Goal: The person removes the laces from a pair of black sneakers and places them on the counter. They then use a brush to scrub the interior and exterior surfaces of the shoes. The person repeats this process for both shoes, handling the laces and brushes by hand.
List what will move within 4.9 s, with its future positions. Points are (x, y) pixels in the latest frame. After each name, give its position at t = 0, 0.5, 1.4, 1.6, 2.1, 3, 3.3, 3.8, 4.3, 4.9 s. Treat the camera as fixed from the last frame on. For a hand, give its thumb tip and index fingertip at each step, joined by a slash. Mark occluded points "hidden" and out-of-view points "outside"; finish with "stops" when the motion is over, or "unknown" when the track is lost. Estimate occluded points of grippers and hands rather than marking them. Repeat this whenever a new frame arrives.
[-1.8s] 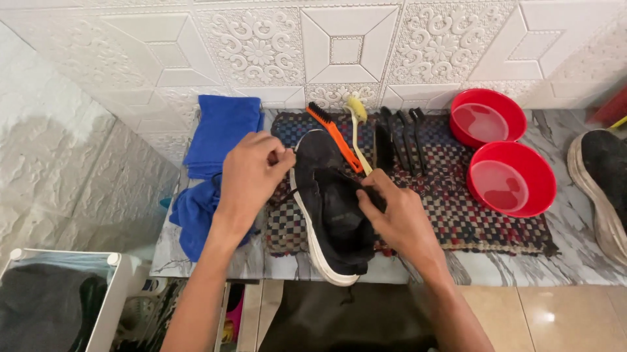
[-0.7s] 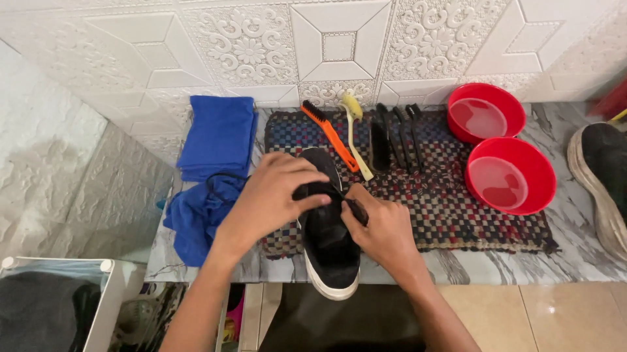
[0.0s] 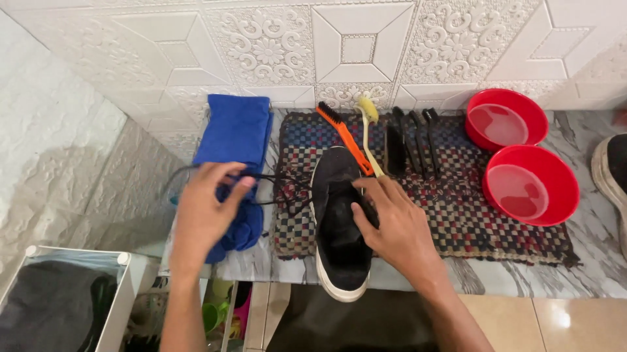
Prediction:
black sneaker with white sole: (341, 223) (334, 223) (315, 222) (316, 219) (324, 223) (342, 228) (344, 228) (351, 222) (354, 225) (349, 226)
black shoelace: (265, 184) (348, 177) (392, 186) (403, 185) (406, 195) (356, 194) (356, 197) (302, 183) (341, 185) (250, 176)
left hand: (251, 181)/(245, 169) (308, 208)/(317, 179) (288, 203)/(290, 196) (291, 201)/(296, 189) (328, 193)/(330, 178) (336, 190)/(345, 183) (354, 219)/(350, 189) (276, 156)/(273, 153) (332, 184)/(341, 176) (345, 188)/(350, 177)
right hand: (355, 204)/(353, 185) (377, 160)/(371, 162) (544, 134)/(505, 189) (572, 144)/(533, 192) (406, 199)/(424, 189) (367, 215)/(370, 207) (363, 208)/(366, 209) (379, 206)/(386, 203) (379, 202)/(384, 196) (370, 199)/(377, 182)

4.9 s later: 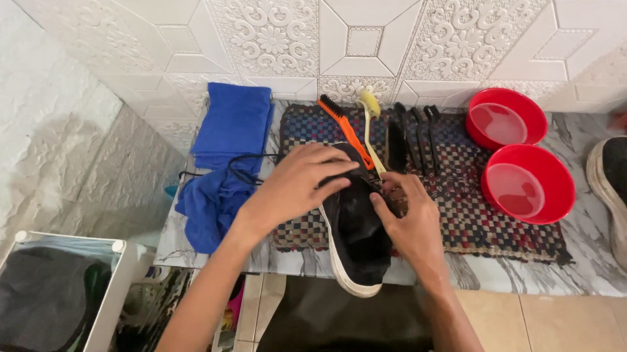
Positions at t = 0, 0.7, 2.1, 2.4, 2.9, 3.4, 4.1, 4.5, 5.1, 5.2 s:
black sneaker with white sole: (353, 220) (352, 220) (327, 210) (328, 213) (324, 214) (316, 210) (324, 215) (342, 220) (343, 226) (345, 228)
black shoelace: (255, 166) (251, 168) (373, 173) (397, 201) (399, 224) (415, 250) (292, 153) (330, 173) (285, 152) (287, 152)
left hand: (350, 182)/(355, 171) (348, 177)/(332, 182) (306, 179)/(320, 167) (311, 182)/(328, 177) (312, 179)/(320, 174) (299, 176)/(308, 170) (350, 190)/(349, 184) (331, 163)/(320, 168) (342, 188)/(340, 174) (343, 183)/(353, 178)
right hand: (374, 194)/(381, 177) (379, 192)/(375, 170) (419, 173)/(381, 177) (471, 234)/(395, 215) (552, 351)/(470, 251) (591, 316)/(599, 315) (318, 272)/(330, 238) (338, 280)/(368, 248) (334, 305)/(352, 251) (345, 289)/(357, 258)

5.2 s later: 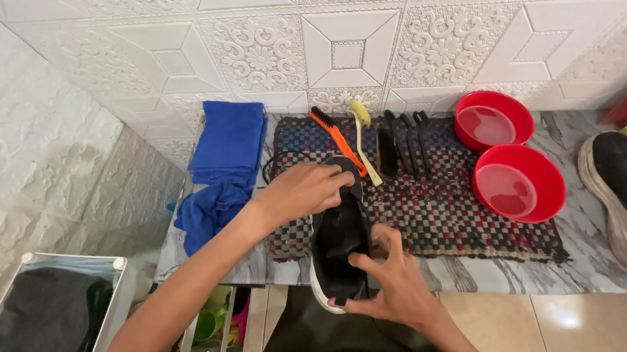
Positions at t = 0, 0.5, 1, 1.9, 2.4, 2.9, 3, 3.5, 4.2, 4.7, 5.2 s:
black sneaker with white sole: (339, 233) (338, 234) (335, 223) (332, 234) (326, 235) (328, 237) (327, 237) (334, 234) (358, 225) (351, 218) (354, 205)
black shoelace: (279, 161) (322, 183) (304, 167) (256, 147) (255, 154) (268, 145) (254, 129) (250, 147) (288, 214) (277, 188) (257, 170)
left hand: (335, 189)/(345, 183) (337, 194)/(331, 179) (313, 164)/(309, 160) (320, 186)/(325, 192) (248, 117)/(247, 99) (258, 113)/(275, 112) (209, 96)/(222, 96) (302, 221)/(299, 214) (305, 214)/(320, 185) (303, 185)/(299, 193) (284, 164)/(273, 188)
right hand: (341, 293)/(352, 261) (340, 283)/(358, 271) (349, 275)/(370, 273) (342, 301)/(368, 268) (345, 298)/(371, 272) (348, 297)/(374, 274) (346, 297)/(373, 273) (346, 291)/(375, 269) (364, 283)/(398, 271) (360, 276)/(393, 265) (359, 276)/(391, 210)

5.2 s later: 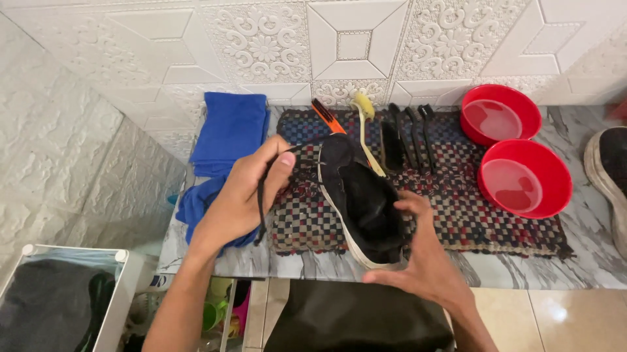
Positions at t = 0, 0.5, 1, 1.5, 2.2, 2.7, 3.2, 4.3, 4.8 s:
black sneaker with white sole: (361, 200) (372, 205) (372, 205) (372, 205) (372, 205) (358, 202) (284, 175) (326, 227) (326, 227)
black sneaker with white sole: (609, 179) (609, 179) (609, 179) (609, 179) (609, 179) outside (500, 209) outside (610, 157)
black shoelace: (274, 166) (386, 200) outside outside outside stops
left hand: (293, 159)/(282, 183) (405, 146)/(392, 153) (377, 190)/(386, 172) (325, 185)/(329, 180) (387, 266)/(354, 208) (391, 275)/(372, 247) (336, 257)/(293, 239) (492, 274)/(489, 234) (364, 232)/(347, 185)
right hand: (365, 272)/(398, 206) (355, 196)/(354, 190) outside unknown

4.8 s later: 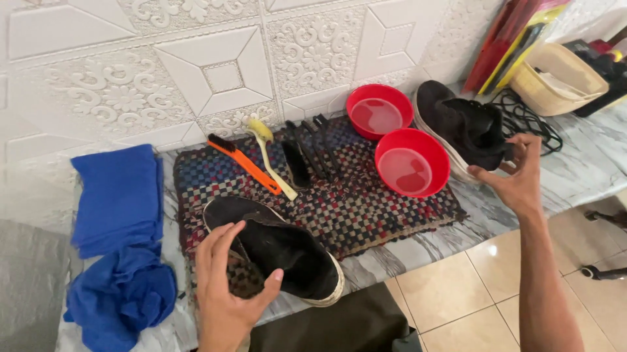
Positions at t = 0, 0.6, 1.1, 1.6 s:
left hand: (272, 268)/(243, 226) (211, 261)/(229, 253) (247, 164)/(237, 180) (263, 176)/(251, 180)
right hand: (471, 168)/(510, 143) (395, 197)/(400, 184) (290, 198)/(300, 191) (278, 201)/(292, 195)

